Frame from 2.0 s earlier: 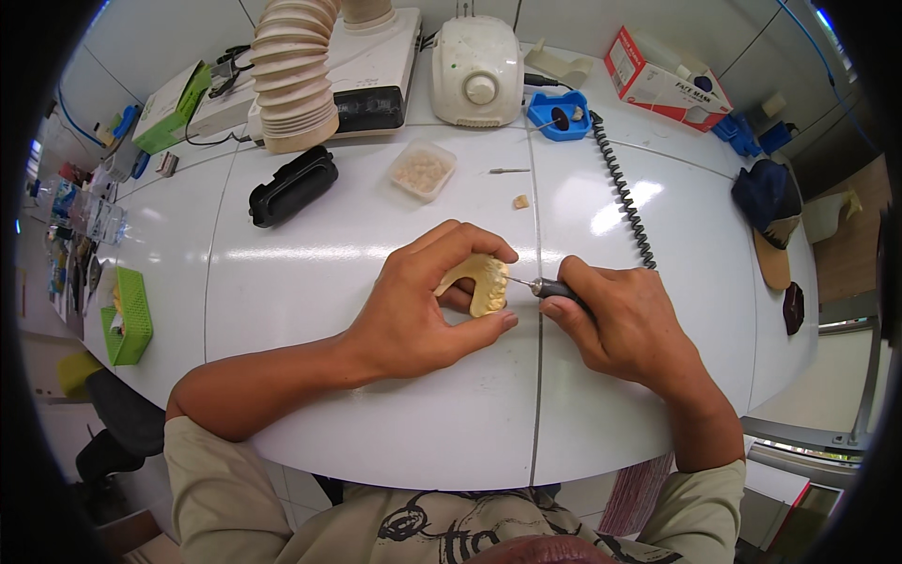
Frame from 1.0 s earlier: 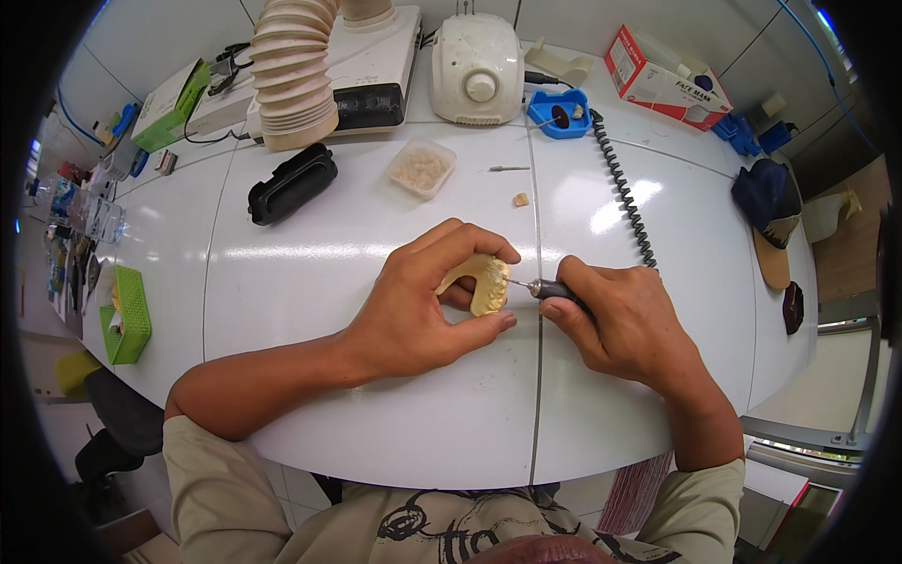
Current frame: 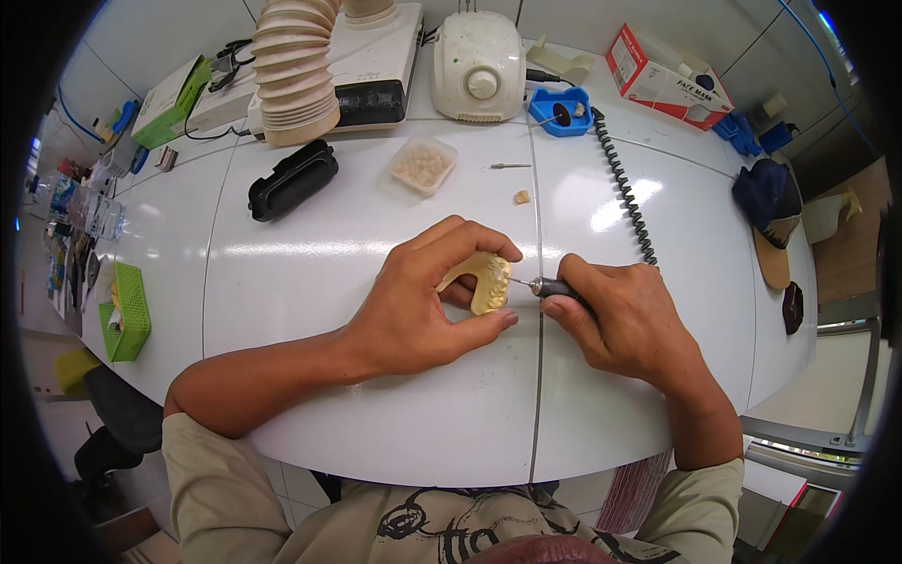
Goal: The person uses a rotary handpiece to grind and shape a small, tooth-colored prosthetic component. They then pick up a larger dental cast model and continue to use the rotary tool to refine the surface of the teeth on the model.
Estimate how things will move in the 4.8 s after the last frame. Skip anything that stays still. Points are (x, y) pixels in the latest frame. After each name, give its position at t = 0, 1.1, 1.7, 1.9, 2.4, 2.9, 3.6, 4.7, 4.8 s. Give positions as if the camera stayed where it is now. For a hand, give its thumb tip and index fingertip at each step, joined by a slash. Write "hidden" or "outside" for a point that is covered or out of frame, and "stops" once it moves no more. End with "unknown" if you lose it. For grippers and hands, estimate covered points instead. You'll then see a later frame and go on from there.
left hand: (505, 318)/(515, 257) (511, 335)/(502, 264) stops

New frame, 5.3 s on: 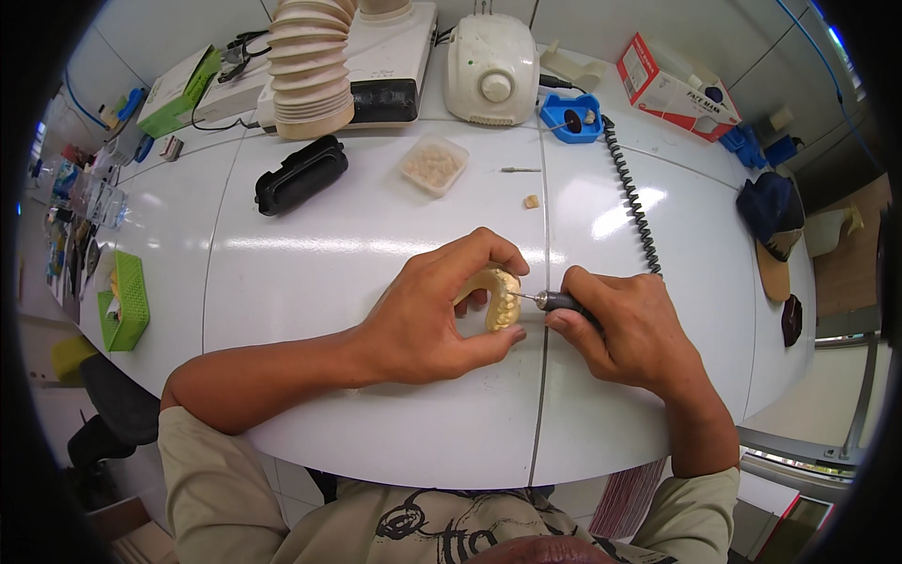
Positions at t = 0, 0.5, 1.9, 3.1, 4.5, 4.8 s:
left hand: (514, 344)/(513, 272) (505, 333)/(513, 262) (502, 318)/(517, 263) (499, 320)/(515, 267) (529, 343)/(499, 259) (527, 340)/(497, 260)

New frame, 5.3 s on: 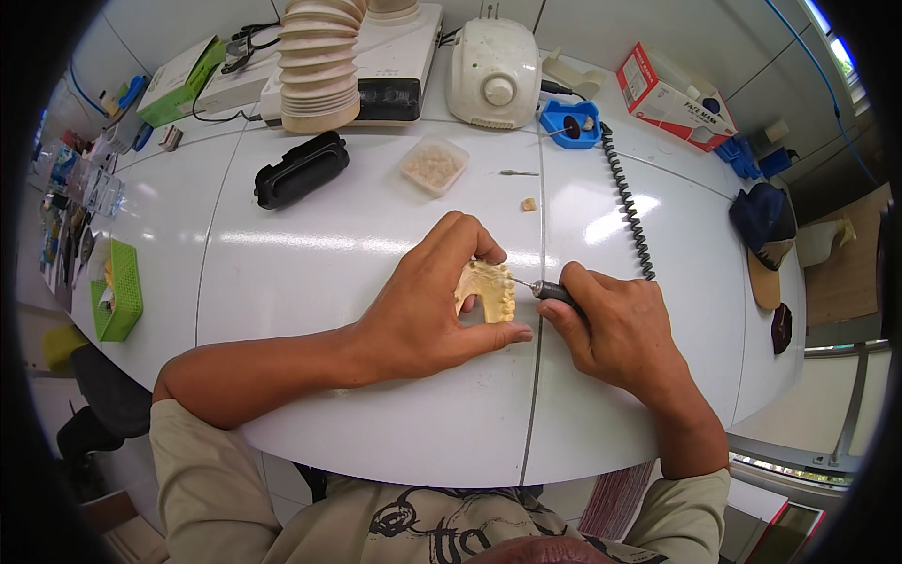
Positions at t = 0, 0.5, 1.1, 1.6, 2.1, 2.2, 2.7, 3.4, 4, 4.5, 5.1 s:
black rotary handpiece with coiled cord: (555, 292) (555, 294) (557, 293) (560, 293) (560, 294) (560, 293) (560, 294) (560, 294) (564, 288) (568, 284) (568, 271)
left hand: (519, 338)/(493, 263) (520, 339)/(494, 262) (521, 340)/(494, 264) (508, 326)/(508, 258) (507, 326)/(510, 261) (507, 326)/(510, 260) (508, 327)/(510, 262) (504, 327)/(513, 260) (502, 325)/(507, 249) (497, 328)/(528, 259) (492, 343)/(507, 244)
right hand: (540, 307)/(579, 305) (541, 307)/(580, 305) (542, 307)/(581, 306) (546, 306)/(583, 304) (547, 306)/(584, 306) (546, 306)/(583, 306) (546, 308)/(581, 306) (549, 305)/(582, 302) (550, 302)/(582, 299) (555, 298)/(583, 295) (558, 284)/(587, 287)

